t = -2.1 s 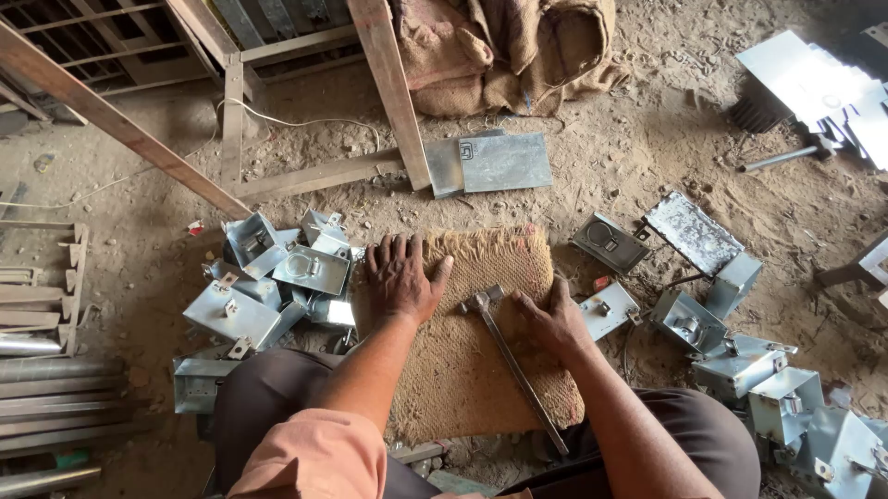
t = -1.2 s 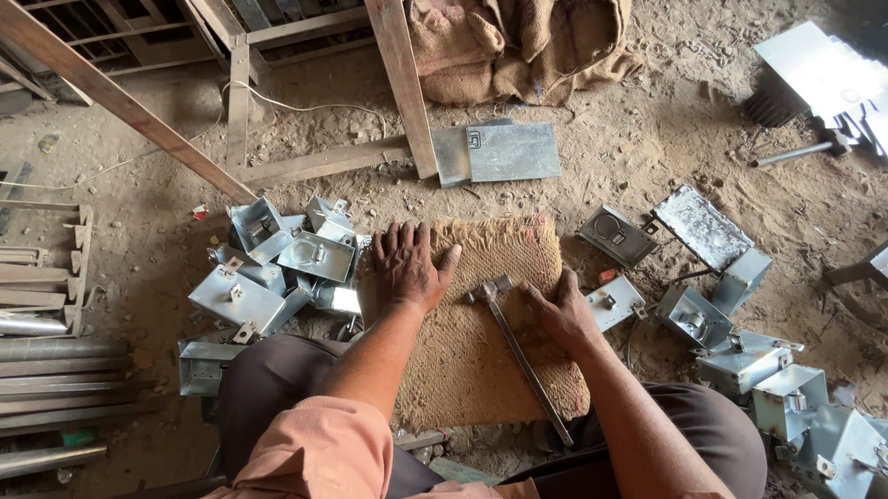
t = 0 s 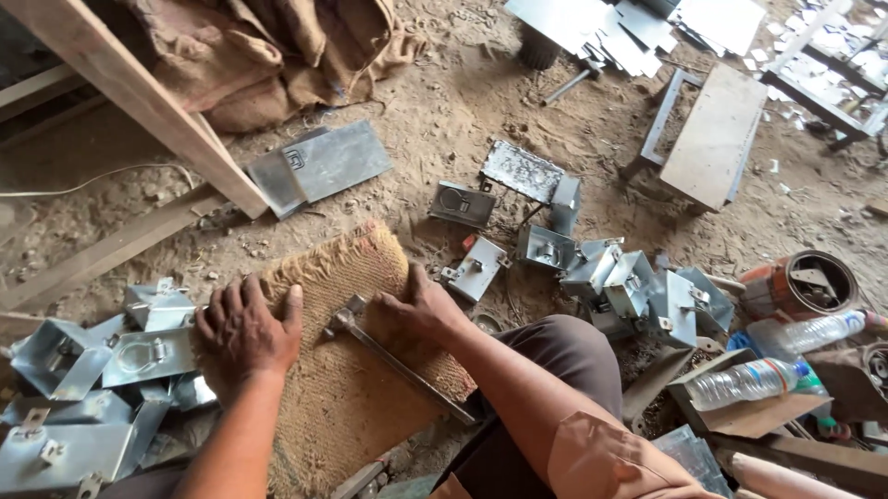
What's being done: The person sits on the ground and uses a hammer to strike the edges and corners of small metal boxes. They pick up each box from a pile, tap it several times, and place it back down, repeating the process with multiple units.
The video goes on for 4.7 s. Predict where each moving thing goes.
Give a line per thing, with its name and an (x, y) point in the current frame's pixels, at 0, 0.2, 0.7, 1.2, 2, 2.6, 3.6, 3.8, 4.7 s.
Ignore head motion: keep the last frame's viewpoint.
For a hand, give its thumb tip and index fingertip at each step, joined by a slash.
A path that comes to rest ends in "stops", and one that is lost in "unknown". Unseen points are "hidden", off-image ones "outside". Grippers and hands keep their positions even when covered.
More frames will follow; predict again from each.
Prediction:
left hand: (296, 288)/(250, 278) (297, 290)/(248, 276) (301, 287)/(253, 271) (303, 286)/(254, 271) (304, 286)/(254, 272) (305, 287)/(259, 274) (312, 289)/(262, 275) stops

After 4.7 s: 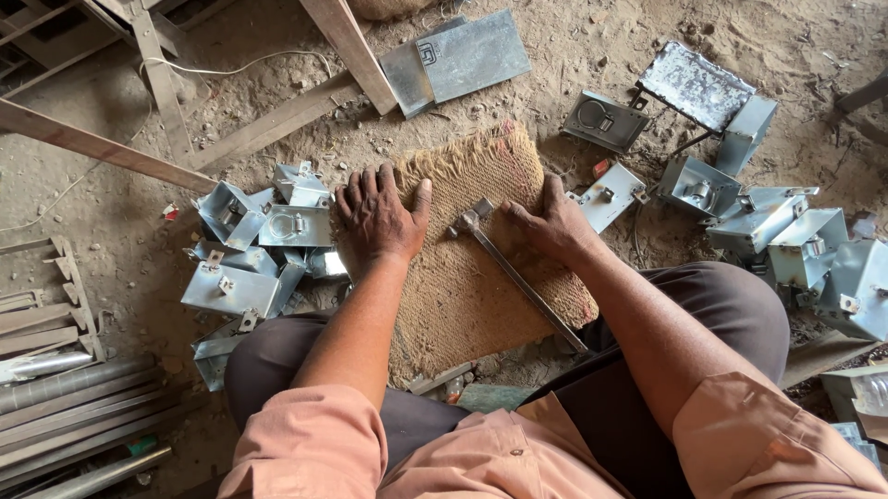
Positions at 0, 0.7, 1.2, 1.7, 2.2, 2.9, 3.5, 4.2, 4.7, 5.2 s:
small metal hammer: (515, 276) (515, 276) (515, 276) (515, 276) (515, 276) (515, 276) (544, 253) (540, 251) (538, 242) (437, 325)
galvanized metal box with tabs and ring: (609, 197) (609, 197) (609, 197) (619, 179) (610, 168) (465, 159) (363, 228) (307, 273) (323, 280) (325, 281)
left hand: (429, 180)/(381, 161) (429, 177)/(384, 160) (424, 175)/(379, 157) (419, 164)/(369, 143) (413, 178)/(367, 161) (402, 218)/(371, 177) (319, 253)/(316, 224) (254, 284)/(257, 262) (263, 264)/(280, 252) (273, 270)/(279, 257)
right hand: (505, 205)/(539, 177) (507, 203)/(539, 183) (614, 126)/(615, 142) (617, 184)/(623, 184) (622, 164)/(627, 161) (499, 149)/(495, 162) (506, 246)/(512, 230) (532, 256)/(549, 243) (535, 246)/(541, 243) (437, 327)/(415, 295)

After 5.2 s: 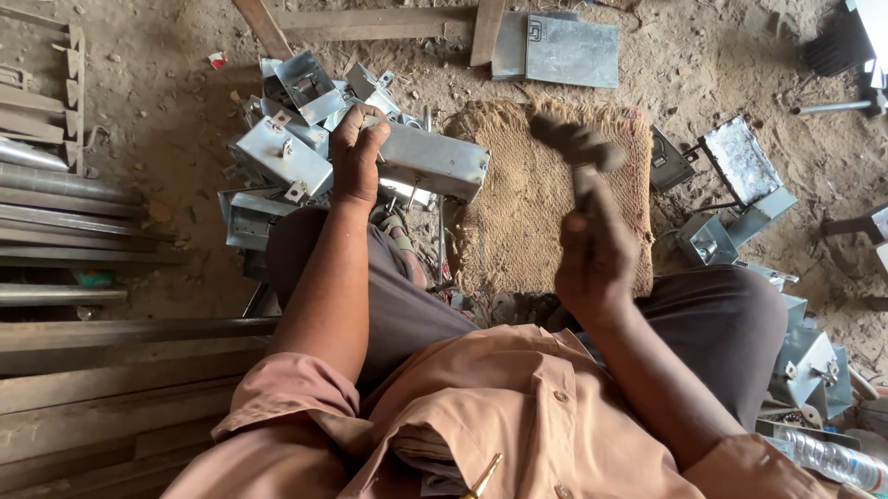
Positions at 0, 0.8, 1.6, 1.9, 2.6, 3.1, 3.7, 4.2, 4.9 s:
small metal hammer: (586, 208) (573, 191) (568, 218) (536, 243) (610, 221) (645, 214) (535, 237) (573, 199) (520, 198)
galvanized metal box with tabs and ring: (425, 161) (425, 160) (423, 160) (425, 160) (424, 155) (418, 151) (418, 153) (408, 139) (440, 161)
left hand: (379, 128)/(382, 123) (381, 129)/(385, 123) (378, 129)/(382, 123) (381, 129)/(386, 123) (376, 125)/(380, 122) (367, 123)/(373, 124) (365, 120)/(373, 119) (328, 118)/(349, 114) (357, 111)/(409, 135)
right hand: (570, 216)/(571, 179) (565, 199)/(567, 160) (575, 196)/(554, 183) (545, 221)/(537, 231) (623, 206)/(620, 209) (640, 199)/(624, 203) (542, 223)/(530, 233) (540, 188)/(563, 169) (474, 213)/(496, 185)

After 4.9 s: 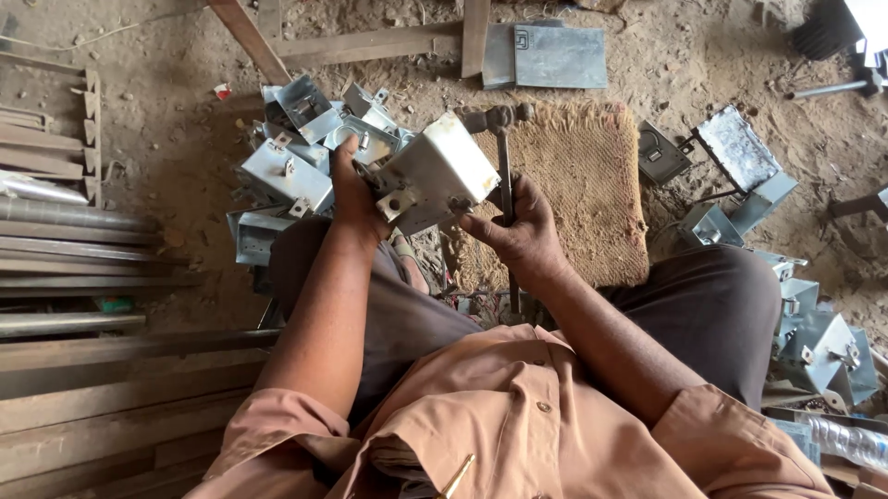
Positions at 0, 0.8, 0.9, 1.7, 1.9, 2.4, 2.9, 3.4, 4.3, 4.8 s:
small metal hammer: (508, 202) (512, 219) (520, 221) (560, 205) (557, 201) (558, 186) (554, 175) (576, 161) (583, 196) (544, 226)
galvanized metal box with tabs and ring: (431, 175) (432, 162) (417, 168) (415, 180) stops
left hand: (350, 136)/(401, 153) (401, 199)/(349, 117) (377, 169)/(349, 128) (369, 161)/(379, 165) (378, 164)/(386, 169) stops
right hand: (466, 221)/(486, 192) (522, 156)/(492, 180) (524, 170)/(491, 192) (553, 218)/(553, 197) (555, 217)/(556, 182) (554, 198)/(547, 175) (553, 185)/(543, 161) (560, 179)/(564, 144) (564, 208)/(572, 172) (545, 224)/(550, 187)

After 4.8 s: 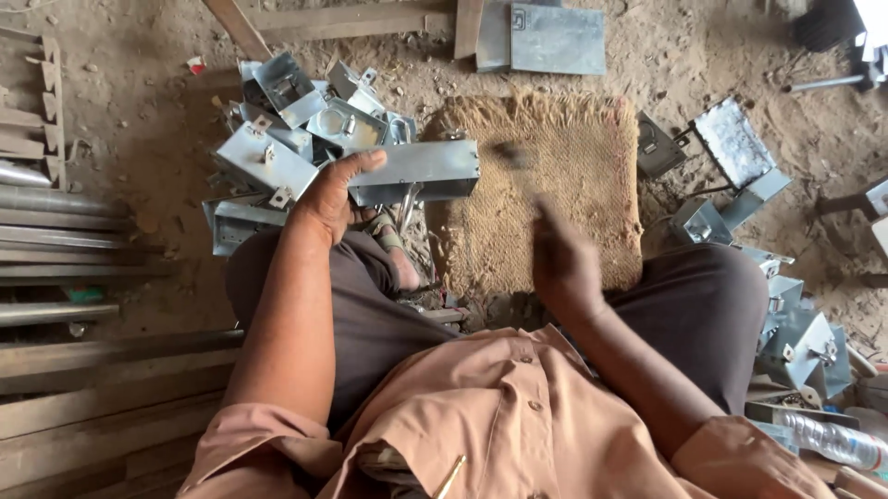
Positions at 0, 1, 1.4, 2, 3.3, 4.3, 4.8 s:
small metal hammer: (547, 226) (538, 248) (538, 248) (538, 248) (563, 220) (598, 180) (606, 172)
galvanized metal box with tabs and ring: (413, 171) (459, 151) (530, 143) (513, 127) (413, 173) stops
left hand: (377, 155)/(384, 154) (443, 198)/(404, 95) (447, 181)/(408, 105) (470, 198)/(453, 133) (370, 179)/(357, 145) stops
right hand: (547, 224)/(555, 186) (479, 177)/(502, 123) (555, 148)/(566, 122) (562, 150)/(566, 117) (559, 234)/(556, 226) (599, 204)/(595, 185) (595, 204)/(600, 170)

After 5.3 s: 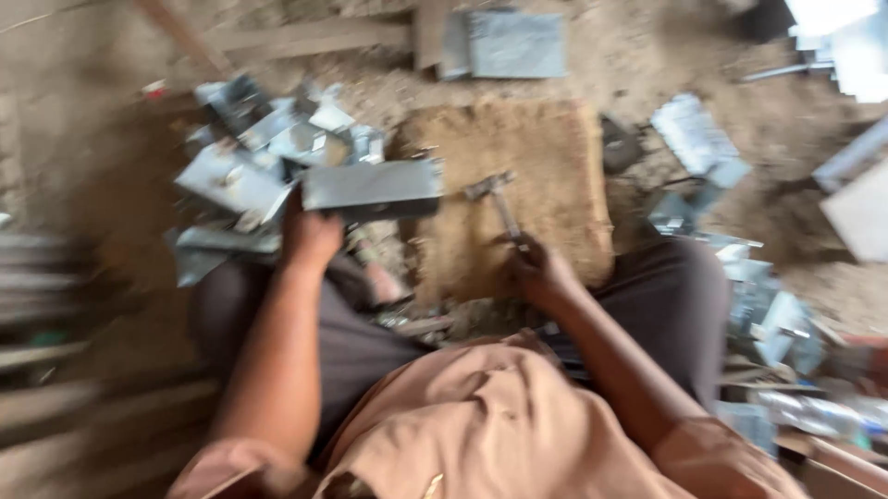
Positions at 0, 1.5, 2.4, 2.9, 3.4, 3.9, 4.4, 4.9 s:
small metal hammer: (516, 238) (518, 230) (527, 241) (514, 252) (542, 224) (544, 231) (579, 231) (579, 226)
galvanized metal box with tabs and ring: (372, 189) (383, 184) (401, 205) (401, 199) (419, 196) (462, 176) (488, 167) (407, 168)
left hand: (336, 203)/(329, 176) (342, 212)/(346, 195) (340, 171)/(342, 172) (340, 171)/(342, 169) (360, 158)/(368, 161) (400, 142)/(411, 162) (478, 217)/(433, 114) (342, 138)/(368, 140)
right hand: (512, 255)/(504, 238) (512, 248)/(505, 238) (524, 260)/(517, 217) (523, 268)/(504, 231) (537, 225)/(528, 219) (535, 233)/(524, 229) (564, 233)/(562, 223) (564, 230)/(563, 227)

